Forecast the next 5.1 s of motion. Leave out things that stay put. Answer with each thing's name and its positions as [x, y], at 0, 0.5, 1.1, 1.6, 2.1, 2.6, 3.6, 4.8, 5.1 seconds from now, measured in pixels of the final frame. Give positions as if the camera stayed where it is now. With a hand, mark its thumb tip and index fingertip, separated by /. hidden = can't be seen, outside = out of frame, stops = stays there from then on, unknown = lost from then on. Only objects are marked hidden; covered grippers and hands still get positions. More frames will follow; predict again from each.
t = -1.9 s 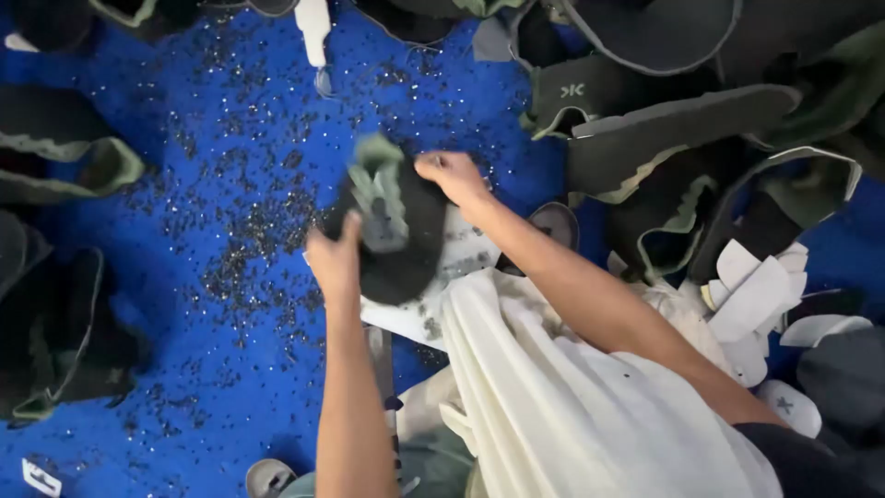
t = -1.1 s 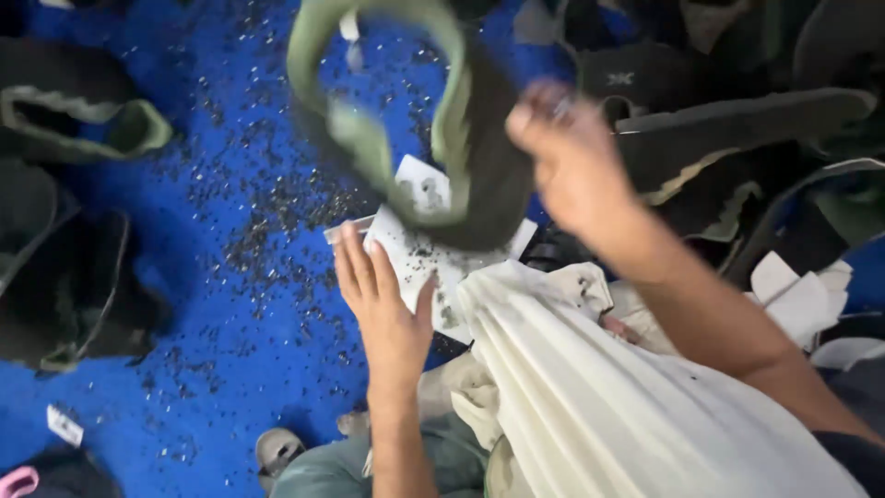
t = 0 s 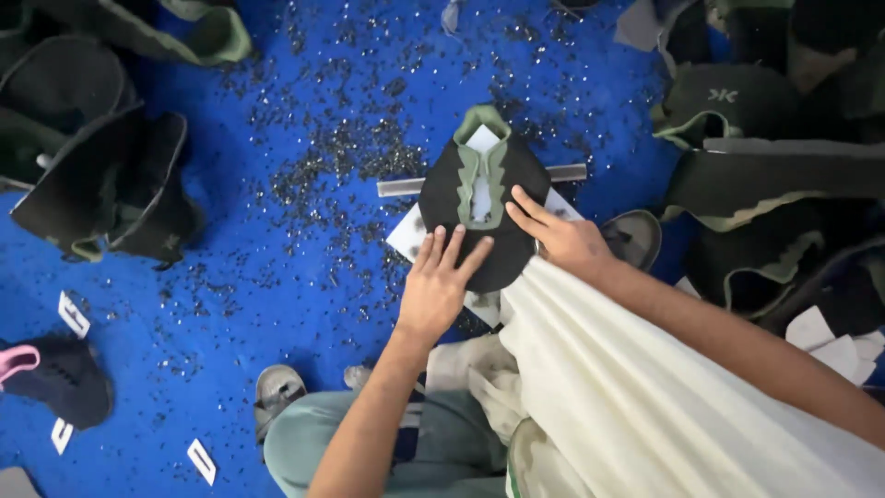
flat metal bar with wrapped handle: [408, 422] [408, 422] [422, 360] [462, 303] [431, 385] [403, 440] [339, 305] [439, 301] [392, 455]
small metal hole punch: hidden [515, 170] [491, 189] [507, 177] [494, 195] [492, 150] [502, 111] [470, 183] [464, 166]
left hand: [462, 278]/[484, 235] [457, 331]/[449, 294] [457, 403]/[409, 354] [480, 336]/[452, 321] [479, 333]/[449, 322] [472, 359]/[429, 349] [473, 321]/[433, 316] [467, 324]/[440, 317] [470, 364]/[418, 349]
right hand: [541, 242]/[507, 203] [499, 181]/[488, 179] [485, 199]/[473, 190] [493, 168]/[483, 174] [489, 196]/[476, 190] [484, 160]/[476, 162] [497, 100]/[487, 114] [459, 180]/[453, 181] [456, 174]/[450, 175]

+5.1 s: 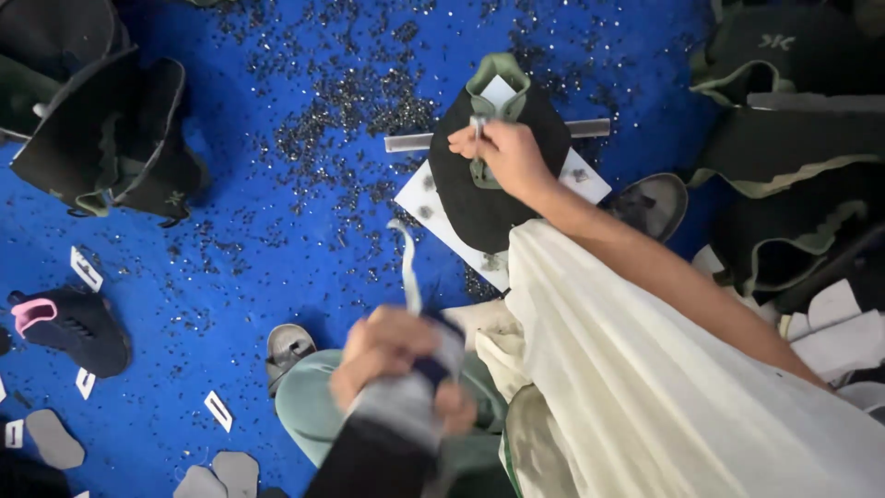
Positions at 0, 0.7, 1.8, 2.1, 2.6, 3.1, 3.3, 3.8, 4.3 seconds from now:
black shoe upper with green trim: [498, 155] [498, 155] [498, 155] [498, 155] [528, 64] hidden hidden hidden hidden
black shoe upper with green trim: [779, 53] [779, 53] [779, 53] [779, 53] [779, 53] [704, 54] [484, 159] [494, 18] [497, 146]
flat metal bar with wrapped handle: [390, 422] [452, 241] [460, 206] [420, 329] [426, 324] [442, 310] stops
small metal hole punch: [478, 136] hidden hidden [600, 70] [593, 37] [639, 120] [551, 205] [547, 191] [543, 180]
left hand: [471, 338]/[419, 320] [473, 273]/[447, 267] [475, 253]/[441, 237] [438, 357]/[394, 336] [482, 83]/[443, 67] [394, 58]/[352, 1] [476, 170]/[412, 130] [457, 35]/[448, 18] [467, 218]/[497, 179]
right hand: [470, 144]/[463, 144] [474, 141]/[463, 137] [482, 112]/[475, 105] [594, 62]/[579, 60] [573, 42]/[561, 36] [640, 136]/[627, 110] [543, 221]/[536, 211] [537, 52]/[538, 23] [555, 175]/[528, 153]

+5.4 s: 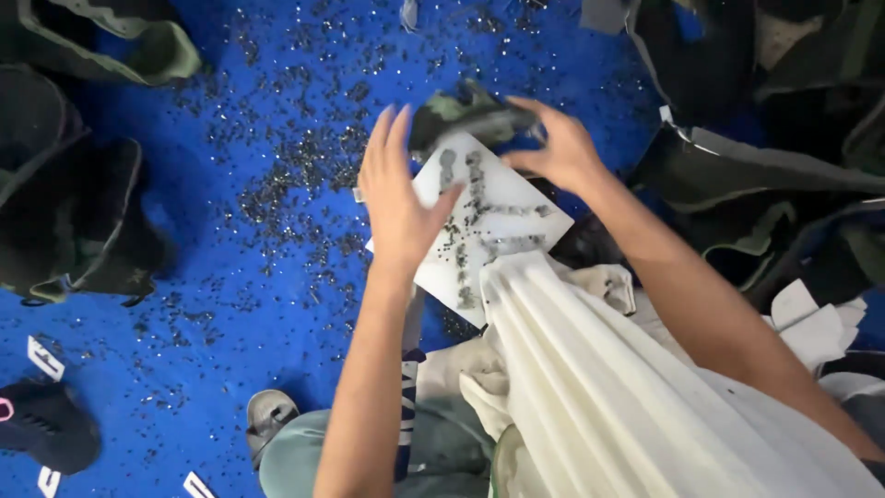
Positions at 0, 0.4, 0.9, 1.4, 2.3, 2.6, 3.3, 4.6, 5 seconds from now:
black shoe upper with green trim: [467, 122] [472, 203] [460, 204] [465, 211] stops
flat metal bar with wrapped handle: [411, 380] [411, 380] [411, 380] [409, 393] hidden [441, 349] [419, 333] [302, 481] [432, 309]
small metal hole punch: hidden hidden hidden [497, 192] [473, 213] [495, 188] [488, 164] [474, 127] [510, 107]
left hand: [455, 186]/[403, 122] [423, 241]/[451, 209] [466, 288]/[475, 249] [433, 394]/[394, 348] [441, 433]/[380, 410] [470, 344]/[441, 330] [463, 340]/[431, 337] [452, 369]/[409, 367] [460, 318]/[432, 306]
right hand: [508, 163]/[517, 102] [532, 200]/[491, 178] [521, 254]/[493, 230] [487, 205]/[477, 200] [473, 219]/[452, 212] [486, 190]/[475, 191] [478, 168]/[473, 174] [464, 127]/[460, 132] [501, 109]/[485, 117]

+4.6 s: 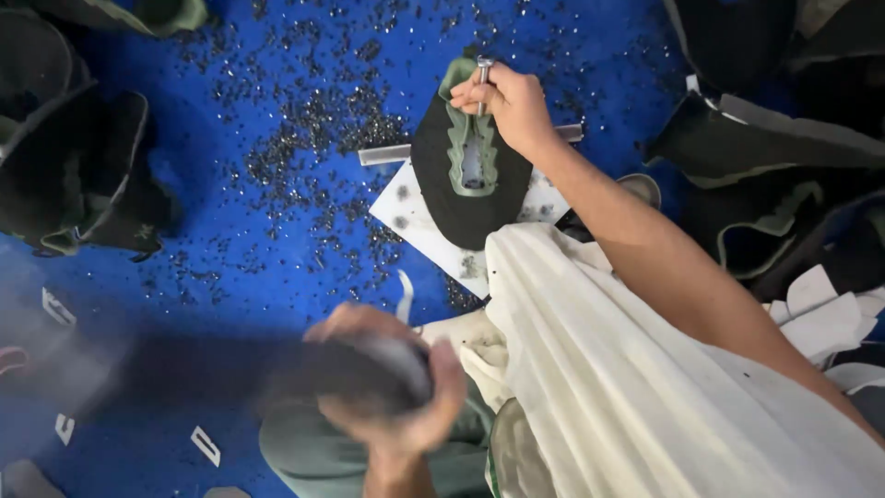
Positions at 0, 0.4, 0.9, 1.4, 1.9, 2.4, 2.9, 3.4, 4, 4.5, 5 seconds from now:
black shoe upper with green trim: [472, 158] [472, 158] [472, 158] [472, 158] [472, 158] [472, 158] [472, 158] [472, 158] [480, 115] hidden hidden
black shoe upper with green trim: [730, 30] [730, 30] [730, 30] [730, 30] [730, 30] [730, 30] [730, 30] [730, 30] [730, 30] [831, 5] [477, 208]
flat metal bar with wrapped handle: [277, 373] [430, 259] [362, 481] [283, 410] [285, 410] [287, 410] [280, 314] [393, 343] [509, 298] stops
small metal hole punch: [483, 86] [521, 65] [452, 160] [455, 144] [459, 127] [455, 104] [458, 86] [549, 67] [577, 4] [840, 1] [570, 191]
left hand: [449, 322]/[405, 316] [461, 280]/[434, 268] [392, 473]/[361, 438] [444, 345]/[396, 346] [446, 338]/[412, 323] [446, 334]/[382, 324] [441, 325]/[387, 324] [417, 367]/[379, 352] [453, 122]/[440, 85] [423, 254]/[402, 223] [461, 255]/[417, 220]
right hand: [473, 85]/[469, 91] [512, 66]/[494, 75] [441, 168]/[435, 168] [446, 143]/[440, 151] [446, 124]/[441, 132] [446, 100]/[443, 108] [449, 79]/[441, 91] [545, 53]/[523, 58] [563, 9]/[548, 6] [762, 16]/[788, 6] [559, 188]/[561, 198]

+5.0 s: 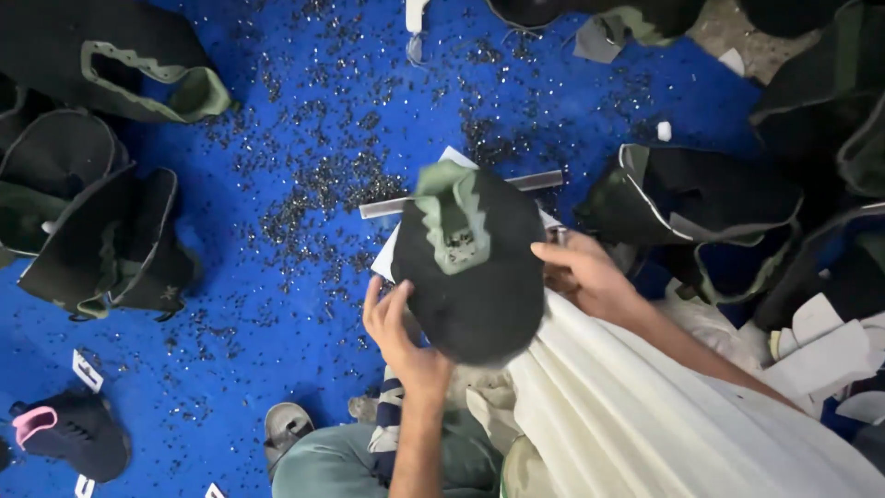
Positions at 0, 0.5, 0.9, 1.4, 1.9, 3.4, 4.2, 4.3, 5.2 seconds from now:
black shoe upper with green trim: [467, 263] [416, 111] [454, 219] stops
flat metal bar with wrapped handle: [389, 415] [389, 415] [389, 415] [389, 415] [390, 368] [435, 309] [292, 397] [351, 468] [441, 284]
small metal hole punch: [557, 238] [508, 51] [500, 100] [492, 149] [485, 193] hidden [470, 159] [469, 159] [478, 148]
left hand: [457, 307]/[412, 278] [370, 143]/[389, 110] [433, 288]/[455, 260] [453, 316]/[458, 274] [426, 397]/[387, 347] [468, 339]/[439, 328] [441, 368]/[400, 365] [449, 363]/[416, 362] [468, 319]/[437, 301]
right hand: [547, 236]/[550, 244] [484, 103]/[482, 57] [526, 266]/[501, 233] [516, 260]/[502, 232] [474, 198]/[466, 199] [466, 213]/[453, 209] [463, 154]/[457, 161] [462, 166]/[456, 171] [472, 145]/[464, 147]

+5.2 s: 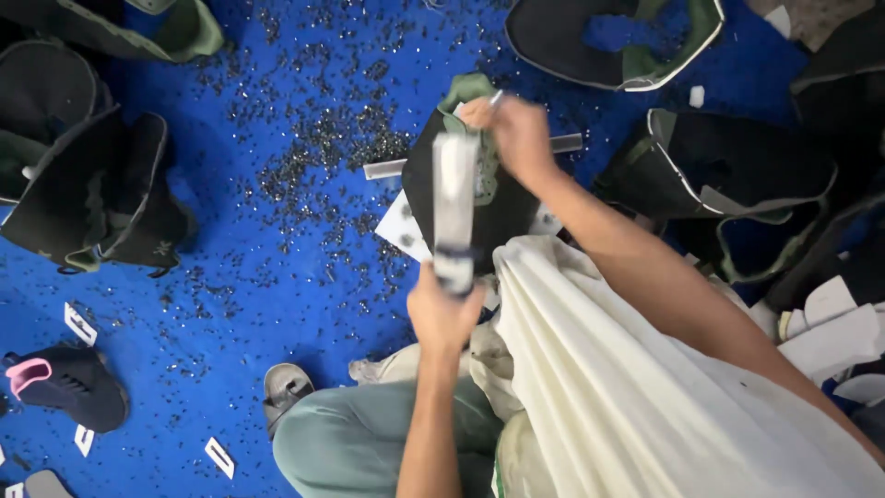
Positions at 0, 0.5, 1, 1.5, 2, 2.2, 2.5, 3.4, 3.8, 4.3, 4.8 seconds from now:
black shoe upper with green trim: [470, 177] [470, 177] [470, 177] [470, 177] [470, 177] [470, 177] [470, 177] [470, 177] [452, 180] hidden hidden
black shoe upper with green trim: [614, 35] [614, 35] [614, 35] [614, 35] [614, 35] [614, 35] [614, 35] [614, 35] [614, 35] [569, 50] [425, 139]
flat metal bar with wrapped handle: [454, 242] [358, 490] [358, 303] [377, 290] [390, 272] [370, 414] [388, 262] [388, 356] stops
small metal hole punch: [494, 104] [443, 163] [448, 146] [454, 127] [455, 106] [450, 126] [456, 86] [558, 111] [561, 68] [578, 122] hidden
left hand: [476, 283]/[445, 263] [417, 444]/[360, 424] [442, 331]/[396, 321] [446, 323]/[410, 322] [445, 313]/[402, 304] [440, 305]/[411, 307] [438, 300]/[407, 296] [405, 293]/[357, 275] [397, 163]/[373, 141] [399, 250]/[364, 197] [384, 161]/[379, 139]
right hand: [488, 100]/[480, 102] [437, 171]/[432, 174] [440, 149]/[435, 153] [444, 128]/[439, 135] [445, 106]/[434, 118] [439, 133]/[429, 130] [446, 95]/[437, 103] [537, 117]/[526, 108] [556, 78]/[533, 68] [559, 136]/[552, 122] [466, 134]/[465, 92]

